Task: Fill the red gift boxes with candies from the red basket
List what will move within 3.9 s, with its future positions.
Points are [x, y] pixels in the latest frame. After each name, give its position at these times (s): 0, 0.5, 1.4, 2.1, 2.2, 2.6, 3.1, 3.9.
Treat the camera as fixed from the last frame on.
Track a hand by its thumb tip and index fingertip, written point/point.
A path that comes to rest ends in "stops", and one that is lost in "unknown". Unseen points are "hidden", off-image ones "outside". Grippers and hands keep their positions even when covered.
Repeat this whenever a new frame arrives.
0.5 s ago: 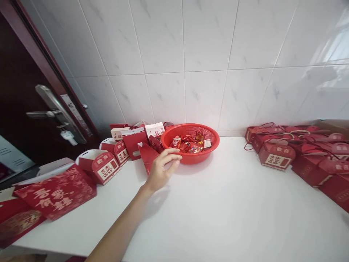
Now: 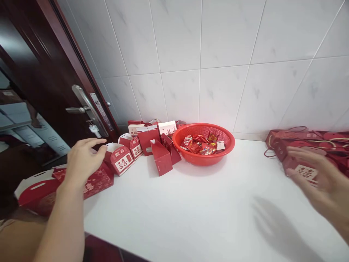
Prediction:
tall red floral gift box with gold calligraphy: [94, 180] [150, 176] [211, 172] [202, 173] [202, 175] [202, 177] [199, 177] [199, 177]
right hand: [286, 167]/[289, 153] [247, 183]/[243, 178] [215, 160]/[212, 154] [211, 162]/[210, 156] [211, 164]/[209, 155] [219, 149]/[217, 146] [218, 127]/[218, 126] [220, 129]/[221, 127]

